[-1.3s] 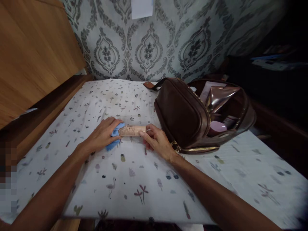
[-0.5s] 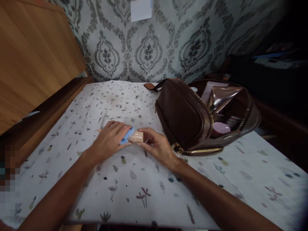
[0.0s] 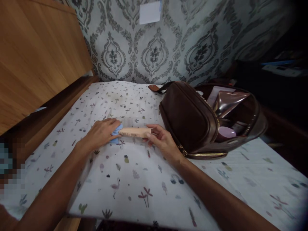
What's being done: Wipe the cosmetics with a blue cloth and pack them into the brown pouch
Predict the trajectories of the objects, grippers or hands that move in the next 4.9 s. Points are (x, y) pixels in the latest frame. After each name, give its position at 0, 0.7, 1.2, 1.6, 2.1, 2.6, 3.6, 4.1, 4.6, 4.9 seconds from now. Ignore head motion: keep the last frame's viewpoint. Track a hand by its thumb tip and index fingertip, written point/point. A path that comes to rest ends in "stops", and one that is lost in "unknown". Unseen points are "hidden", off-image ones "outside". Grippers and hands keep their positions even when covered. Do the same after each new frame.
beige cosmetic tube: (134, 132) (141, 135) (134, 135) (148, 131) (154, 129) (160, 129) (149, 155) (148, 152) (199, 133) outside
blue cloth: (116, 133) (131, 134) (114, 136) (122, 139) (133, 153) (133, 149) (121, 140) (113, 134) (130, 163) (129, 150)
left hand: (121, 133)/(117, 129) (140, 144)/(138, 125) (124, 125)/(115, 131) (130, 123)/(121, 134) (146, 153)/(144, 142) (149, 146)/(146, 145) (132, 129)/(132, 131) (138, 126)/(129, 124) (152, 153)/(145, 141) (177, 143)/(160, 139)
right hand: (145, 133)/(145, 127) (143, 139)/(141, 130) (142, 140)/(142, 128) (147, 133)/(143, 129) (157, 126)/(153, 122) (155, 127)/(155, 127) (137, 160)/(136, 153) (145, 163)/(134, 153) (218, 117)/(179, 121) unknown

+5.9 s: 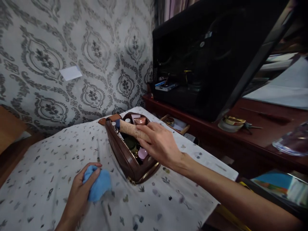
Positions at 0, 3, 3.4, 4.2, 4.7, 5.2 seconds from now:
beige cosmetic tube: (133, 130) hidden (137, 140) stops
blue cloth: (98, 183) (96, 160) stops
brown leather pouch: (132, 153) hidden (137, 148) (135, 150) stops

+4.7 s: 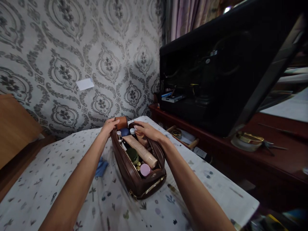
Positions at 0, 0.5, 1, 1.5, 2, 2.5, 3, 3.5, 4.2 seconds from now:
right hand: (133, 127)/(130, 123) (132, 126)/(130, 122) (130, 127)/(131, 116) (131, 132)/(127, 117) (133, 135)/(128, 126) (137, 137)/(131, 128) (156, 138)/(144, 131) (148, 151)/(143, 139) (146, 157)/(146, 143)

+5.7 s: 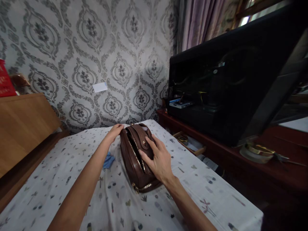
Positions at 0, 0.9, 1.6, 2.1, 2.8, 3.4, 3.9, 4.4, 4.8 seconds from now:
left hand: (125, 124)/(125, 127) (127, 123)/(124, 122) (134, 120)/(131, 122) (135, 118)/(133, 117) (133, 116)/(132, 119) (134, 116)/(132, 120) (131, 121)/(130, 124) (128, 120)/(127, 123) (126, 124)/(124, 126)
right hand: (140, 150)/(145, 138) (140, 150)/(145, 138) (141, 150)/(145, 138) (140, 151)/(145, 138) (138, 151)/(141, 124) (135, 152)/(138, 128) (135, 151)/(138, 131) (131, 152)/(138, 134) (132, 151)/(139, 135)

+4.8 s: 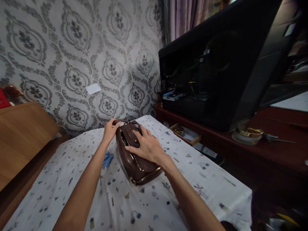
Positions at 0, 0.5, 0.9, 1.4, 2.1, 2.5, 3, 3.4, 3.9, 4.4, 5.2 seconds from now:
left hand: (120, 123)/(118, 124) (118, 125)/(120, 125) (124, 124)/(124, 122) (130, 118)/(128, 122) (131, 122)/(129, 126) (130, 120)/(129, 124) (128, 122)/(129, 125) (119, 126)/(120, 127) (124, 129)/(125, 129) (134, 124)/(133, 125) (134, 126)/(135, 125)
right hand: (126, 147)/(132, 131) (125, 148)/(133, 131) (125, 147)/(132, 132) (128, 146)/(132, 133) (131, 145)/(132, 131) (133, 143)/(137, 132) (125, 158)/(137, 137) (125, 158)/(137, 137) (125, 158)/(137, 137) (126, 157)/(137, 137) (142, 136)/(140, 129)

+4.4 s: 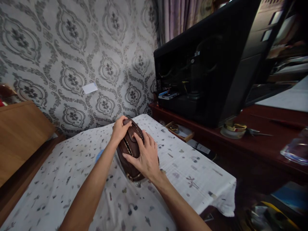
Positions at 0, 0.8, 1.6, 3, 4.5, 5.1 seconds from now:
left hand: (131, 122)/(129, 123) (131, 124)/(132, 123) (128, 128)/(133, 124) (131, 118)/(128, 122) (128, 113)/(127, 117) (133, 119)/(130, 118)
right hand: (123, 153)/(133, 134) (138, 133)/(136, 127) (143, 134)/(136, 127) (137, 134)/(135, 127) (138, 137)/(133, 128) (137, 137)/(135, 132)

